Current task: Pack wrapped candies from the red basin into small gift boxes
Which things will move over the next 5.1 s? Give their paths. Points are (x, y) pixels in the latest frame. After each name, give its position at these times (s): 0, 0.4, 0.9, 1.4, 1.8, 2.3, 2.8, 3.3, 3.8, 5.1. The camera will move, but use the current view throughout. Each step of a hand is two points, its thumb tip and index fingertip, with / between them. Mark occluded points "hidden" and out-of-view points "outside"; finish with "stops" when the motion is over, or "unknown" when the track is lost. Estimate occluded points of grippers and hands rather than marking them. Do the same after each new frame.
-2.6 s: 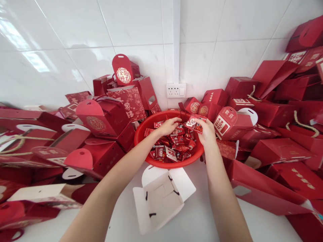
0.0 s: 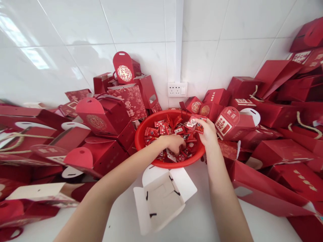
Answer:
bunch of red wrapped candies: (196, 124) (195, 124) (196, 124) (194, 123) (197, 124) (197, 124) (197, 125) (197, 125) (196, 124) (180, 125)
left hand: (176, 153)/(184, 153) (179, 137)/(179, 140) (179, 121)/(178, 124) (188, 131)/(189, 129) (176, 131)/(180, 131) (176, 160)/(179, 161) (176, 141)/(178, 143) (165, 147)/(173, 146) (167, 158)/(171, 156) (176, 132)/(176, 123)
right hand: (194, 119)/(197, 118) (194, 119)/(197, 118) (194, 119)/(196, 117) (193, 118)/(194, 118) (196, 118)/(198, 117) (195, 118)/(198, 118) (196, 118)/(198, 117) (195, 119)/(197, 118) (194, 118)/(196, 117) (173, 125)/(178, 119)

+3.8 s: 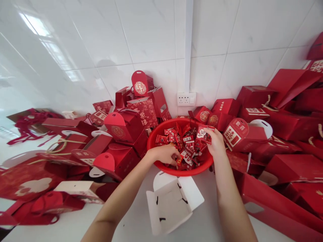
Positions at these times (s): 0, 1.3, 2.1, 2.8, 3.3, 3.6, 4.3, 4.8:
bunch of red wrapped candies: (204, 134) (189, 135) (188, 134) (189, 135) (202, 131) (203, 132) stops
left hand: (176, 165)/(180, 163) (185, 141)/(185, 132) (181, 143)/(183, 136) (180, 146)/(182, 133) (173, 158)/(179, 154) (171, 153)/(178, 151) (172, 167)/(179, 156) (177, 169)/(170, 166)
right hand: (202, 128)/(204, 127) (182, 135)/(187, 129) (183, 136)/(187, 130) (183, 138)/(187, 129) (195, 134)/(200, 125) (196, 134)/(201, 125) stops

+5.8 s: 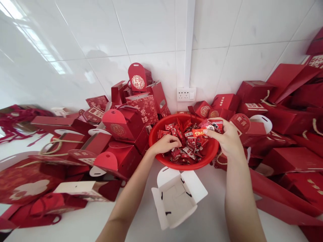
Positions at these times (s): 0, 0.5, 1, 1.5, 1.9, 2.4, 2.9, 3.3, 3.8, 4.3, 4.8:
bunch of red wrapped candies: (209, 128) (208, 128) (208, 129) (205, 130) (206, 130) (206, 131) (199, 140) (188, 162) (192, 147) (208, 139) (207, 140)
small dark red wrapped candy: hidden hidden hidden hidden hidden hidden hidden hidden hidden (171, 148) (177, 153)
left hand: (179, 145)/(180, 150) (179, 145)/(181, 147) (174, 155)/(174, 158) (176, 165)/(176, 163) (189, 158)/(189, 154) (180, 141)/(185, 137) (171, 142)/(175, 141) (167, 147)/(172, 148) (166, 151)/(170, 151) (168, 153)/(169, 154) (177, 152)/(179, 150)
right hand: (203, 130)/(206, 123) (202, 131)/(205, 123) (201, 131)/(205, 123) (199, 133)/(202, 125) (200, 132)/(203, 124) (200, 133)/(203, 124) (192, 145)/(192, 135) (182, 172)/(179, 164) (189, 139)/(185, 142) (206, 130)/(204, 131) (205, 131)/(203, 132)

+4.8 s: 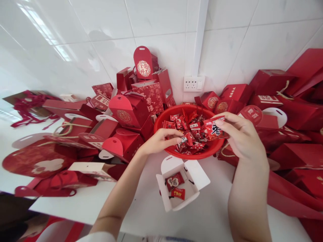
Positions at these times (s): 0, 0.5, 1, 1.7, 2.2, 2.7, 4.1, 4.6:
red gift box with white interior and cord handles: (179, 184) (179, 184) (176, 189) (179, 186) (179, 189) (180, 192) (179, 190) (206, 198)
bunch of red wrapped candies: (215, 129) (199, 142) (174, 188) (174, 188) hidden hidden hidden hidden
small dark red wrapped candy: (182, 142) (181, 192) (181, 192) hidden hidden hidden hidden hidden
left hand: (182, 141)/(184, 139) (168, 170)/(172, 164) (162, 179)/(170, 166) (160, 199)/(171, 170) (168, 187)/(173, 155) (170, 189)/(181, 178) (174, 186)/(179, 165) (176, 167)/(179, 153)
right hand: (213, 120)/(211, 121) (197, 136)/(193, 136) (176, 171)/(166, 171) (201, 183)/(201, 169) (191, 211)/(190, 187) (188, 201)/(185, 195) (197, 184)/(191, 168) (206, 174)/(200, 153)

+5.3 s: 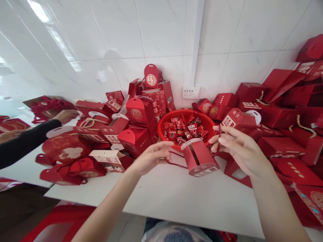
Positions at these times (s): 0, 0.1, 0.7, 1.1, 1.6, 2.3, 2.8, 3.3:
red gift box with white interior and cord handles: (199, 158) (198, 158) (198, 158) (192, 159) (182, 167) (181, 173) (180, 171) (173, 167)
left hand: (172, 154)/(175, 145) (166, 146)/(171, 137) (196, 148)/(204, 126) (186, 148)/(194, 125) (180, 166)/(181, 147) (180, 171)/(181, 158) (176, 165)/(175, 153) (178, 165)/(177, 169)
right hand: (218, 136)/(213, 130) (215, 139)/(212, 133) (190, 136)/(191, 134) (186, 136)/(186, 132) (177, 149)/(179, 151) (179, 161)/(184, 163) (177, 157)/(182, 160) (169, 160)/(170, 160)

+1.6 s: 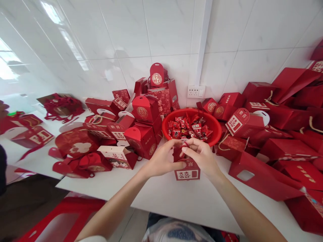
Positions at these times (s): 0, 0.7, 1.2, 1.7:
red gift box with white interior and cord handles: (187, 165) (185, 171) (184, 169) (178, 164)
left hand: (185, 164)/(185, 145) (184, 169)/(185, 156) (180, 163)/(179, 151) (183, 163)/(181, 166)
right hand: (182, 147)/(184, 149) (184, 158)/(188, 161) (182, 155)/(187, 158) (174, 157)/(175, 158)

